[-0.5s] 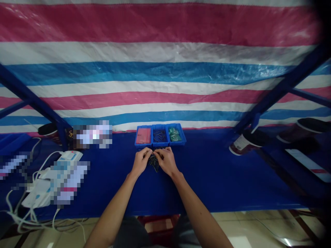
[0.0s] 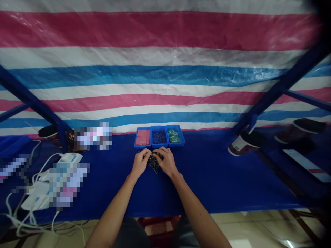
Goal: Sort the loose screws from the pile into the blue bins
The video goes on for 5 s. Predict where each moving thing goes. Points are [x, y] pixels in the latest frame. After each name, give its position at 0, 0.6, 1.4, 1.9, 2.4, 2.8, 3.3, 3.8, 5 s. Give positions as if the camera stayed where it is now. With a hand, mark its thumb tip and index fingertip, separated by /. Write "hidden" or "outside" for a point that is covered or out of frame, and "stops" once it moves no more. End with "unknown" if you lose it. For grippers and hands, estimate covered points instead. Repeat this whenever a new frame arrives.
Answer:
right hand: [154, 154]/[152, 152] [157, 152]/[164, 146] [158, 152]/[156, 149] [156, 153]/[152, 151] stops

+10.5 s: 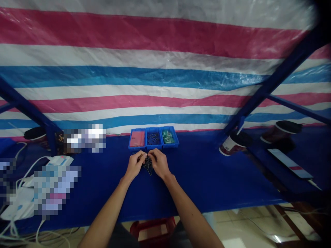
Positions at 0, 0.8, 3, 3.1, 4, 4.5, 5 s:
small dark screw: [146, 155] [144, 156] [150, 134] [151, 133] hidden hidden hidden
left hand: [147, 155]/[146, 161] [145, 154]/[145, 159] [150, 136]/[150, 135] [151, 136]/[150, 132] [144, 154]/[147, 153] [145, 154]/[147, 157] [148, 157]/[149, 158]
right hand: [150, 155]/[147, 156] [150, 155]/[147, 155] [149, 200]/[149, 205] [157, 186]/[158, 192] [164, 168]/[162, 171] [153, 151]/[150, 152] [152, 157]/[146, 156]

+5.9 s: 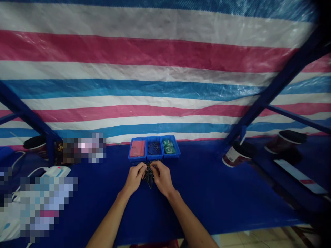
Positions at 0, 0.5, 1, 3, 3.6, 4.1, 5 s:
right hand: [153, 167]/[150, 167] [152, 167]/[150, 166] [153, 167]/[150, 168] [132, 190]/[131, 192] [154, 168]/[151, 168] stops

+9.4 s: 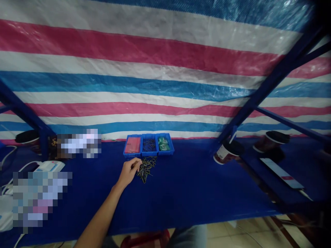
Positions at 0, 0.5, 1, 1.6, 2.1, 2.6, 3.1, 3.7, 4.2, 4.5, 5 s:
small dark screw: hidden hidden hidden hidden hidden hidden [143, 162] [145, 162] [151, 141] hidden hidden

